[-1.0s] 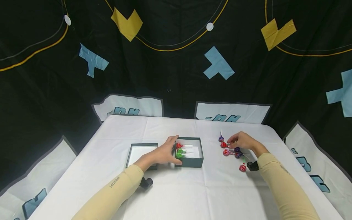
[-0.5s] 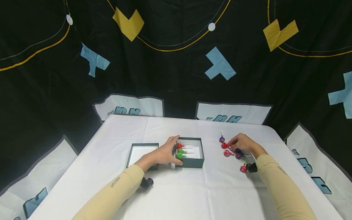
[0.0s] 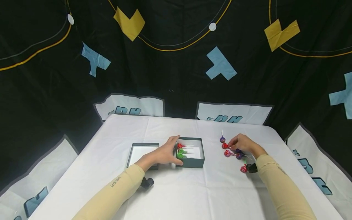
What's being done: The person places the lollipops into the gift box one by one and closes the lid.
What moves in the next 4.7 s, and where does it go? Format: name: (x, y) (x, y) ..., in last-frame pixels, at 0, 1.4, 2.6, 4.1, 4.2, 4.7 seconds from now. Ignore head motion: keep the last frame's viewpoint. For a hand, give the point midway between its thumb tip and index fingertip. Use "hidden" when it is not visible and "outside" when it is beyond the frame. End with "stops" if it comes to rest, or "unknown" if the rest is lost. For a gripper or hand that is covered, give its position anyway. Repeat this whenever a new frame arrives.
red lollipop: (225, 146) (221, 140) (204, 138) (186, 142) (186, 143) (186, 146)
right hand: (224, 147) (220, 142) (203, 140) (186, 143) (186, 144) (186, 147)

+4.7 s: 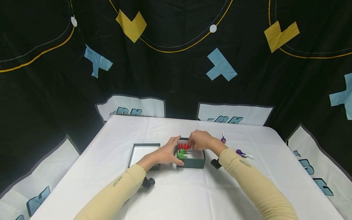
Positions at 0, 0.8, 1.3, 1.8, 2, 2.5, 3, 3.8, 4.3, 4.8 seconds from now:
right hand: (187, 147) (187, 149) (186, 148) (191, 142) (195, 139) (206, 135) (211, 134) (217, 136) (220, 138) (222, 141)

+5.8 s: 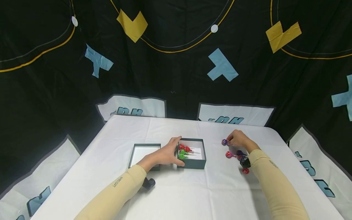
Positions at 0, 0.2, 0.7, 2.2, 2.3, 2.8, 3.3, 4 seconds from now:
purple lollipop: (224, 142) (223, 142) (220, 140) (199, 140) (197, 140) (190, 143) (188, 147) (188, 153)
right hand: (222, 143) (221, 142) (218, 141) (197, 141) (195, 142) (189, 145) (187, 148) (187, 153)

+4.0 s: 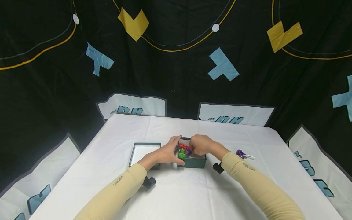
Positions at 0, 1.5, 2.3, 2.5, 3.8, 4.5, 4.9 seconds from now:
right hand: (187, 152) (197, 146) (217, 147) (222, 149) (239, 165) (241, 170) (240, 170)

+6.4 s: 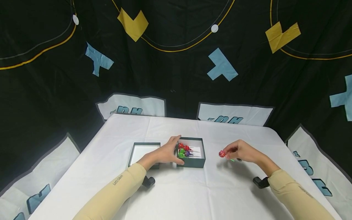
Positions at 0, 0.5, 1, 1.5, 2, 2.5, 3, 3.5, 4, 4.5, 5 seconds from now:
pink-red lollipop: (222, 153) (212, 149) (204, 146) (197, 145) (194, 147) (191, 148) (189, 152) (191, 154) stops
right hand: (219, 155) (210, 150) (201, 147) (194, 146) (191, 148) (189, 149) (188, 153) (188, 156) stops

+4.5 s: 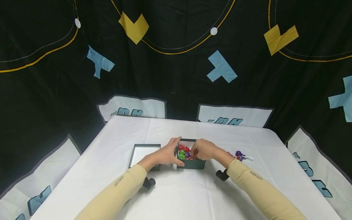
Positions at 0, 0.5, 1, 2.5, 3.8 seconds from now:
right hand: (189, 158) (191, 158) (188, 158) (210, 145) (231, 152)

